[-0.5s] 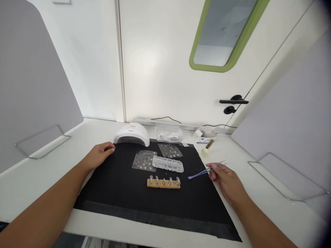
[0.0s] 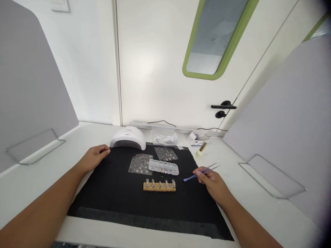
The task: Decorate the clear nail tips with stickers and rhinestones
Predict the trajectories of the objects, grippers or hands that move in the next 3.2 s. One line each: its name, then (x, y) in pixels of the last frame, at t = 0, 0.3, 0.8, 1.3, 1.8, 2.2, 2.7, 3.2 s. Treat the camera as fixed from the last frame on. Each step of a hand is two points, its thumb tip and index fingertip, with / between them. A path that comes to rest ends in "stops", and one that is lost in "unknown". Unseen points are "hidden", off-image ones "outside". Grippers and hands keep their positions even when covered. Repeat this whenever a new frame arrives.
blue tweezers: (202, 172) (196, 153) (193, 155) (194, 155) (192, 157) (192, 154) (194, 156) (194, 156)
right hand: (196, 170)/(194, 174) (191, 152)/(192, 157) (188, 153)/(193, 163) (189, 153)/(186, 157) (182, 158)/(183, 164) (184, 157)/(186, 164) (188, 155)/(187, 159) (190, 154)/(189, 158)

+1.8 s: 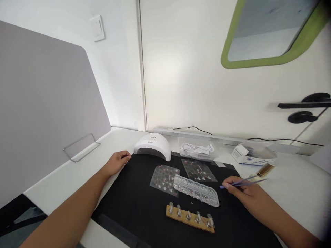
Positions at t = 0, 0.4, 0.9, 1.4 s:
right hand: (223, 181)/(225, 188) (228, 180)/(231, 190) (236, 178)/(233, 182) (238, 178)/(237, 182)

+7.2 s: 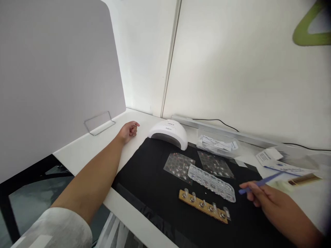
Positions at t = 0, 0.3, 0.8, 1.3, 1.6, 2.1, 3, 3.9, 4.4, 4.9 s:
blue tweezers: hidden (307, 191) (266, 179) (256, 174) (255, 176) (268, 184) (316, 214) (241, 204) (234, 208) (235, 207)

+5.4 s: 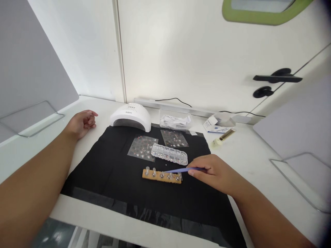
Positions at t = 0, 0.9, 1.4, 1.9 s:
blue tweezers: (185, 169) (191, 149) (199, 146) (197, 142)
right hand: (187, 169)/(190, 177) (196, 152)/(196, 156) (204, 151)/(205, 150) (204, 146)/(205, 149)

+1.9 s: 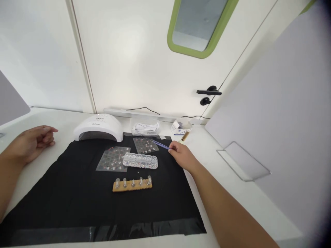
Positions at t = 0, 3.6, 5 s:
blue tweezers: (164, 146) (161, 147) (159, 153)
right hand: (170, 149)/(171, 151) (166, 148)/(166, 152) (161, 156)/(159, 154)

